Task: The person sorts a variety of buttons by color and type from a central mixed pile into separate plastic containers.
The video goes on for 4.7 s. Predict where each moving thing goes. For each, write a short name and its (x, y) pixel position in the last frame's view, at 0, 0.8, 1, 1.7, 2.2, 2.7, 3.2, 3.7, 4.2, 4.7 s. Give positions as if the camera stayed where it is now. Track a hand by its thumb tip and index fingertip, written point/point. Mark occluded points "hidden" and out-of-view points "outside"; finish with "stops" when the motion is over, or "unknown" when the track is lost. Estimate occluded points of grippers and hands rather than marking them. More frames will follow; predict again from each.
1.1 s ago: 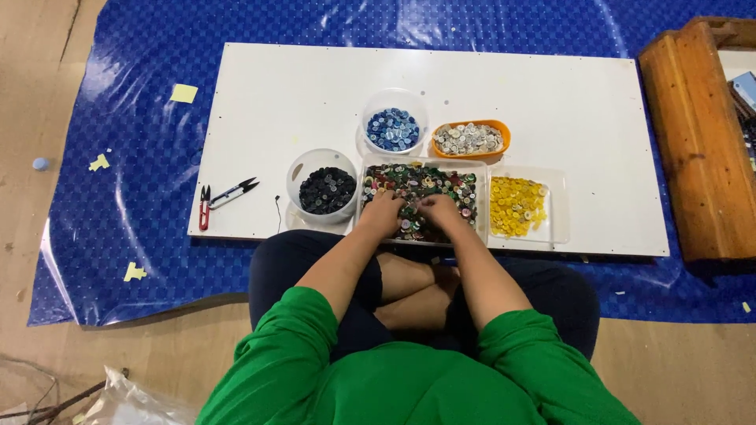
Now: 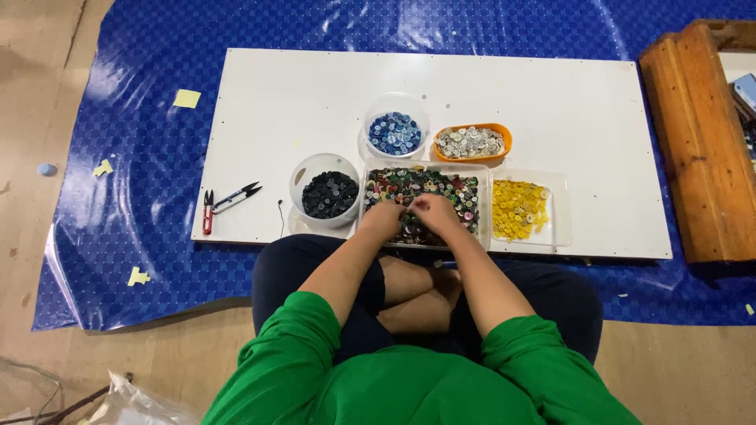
handful of mixed buttons: hidden hidden hidden (412, 210) (410, 211) (414, 211) (415, 210) (420, 204) (411, 205) (427, 203)
left hand: (397, 220)/(402, 218) (404, 216)/(400, 190) (408, 230)/(397, 197) (405, 223)/(410, 205) (412, 229)/(405, 202) (409, 223)/(407, 205) (404, 223)/(405, 215) (399, 217)/(400, 214) stops
right hand: (410, 206)/(412, 205) (441, 221)/(458, 223) (432, 239)/(452, 234) (416, 214)/(419, 205) (409, 218)/(416, 203) (413, 217)/(414, 211) (420, 205)/(421, 201) (422, 206)/(418, 195) (410, 203)/(412, 200) (425, 189)/(426, 192)

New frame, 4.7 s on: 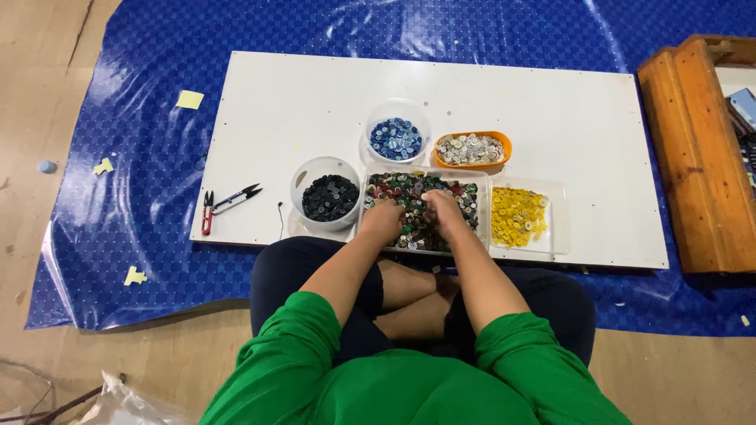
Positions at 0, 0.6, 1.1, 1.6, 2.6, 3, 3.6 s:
handful of mixed buttons: (426, 208) (413, 213) (434, 207) (443, 200) hidden hidden hidden
right hand: (424, 194)/(425, 197) (410, 219)/(409, 213) (432, 189)/(431, 191) (441, 186)/(445, 190) (430, 201)/(433, 211) (425, 216)/(432, 222) (452, 188)/(442, 188)

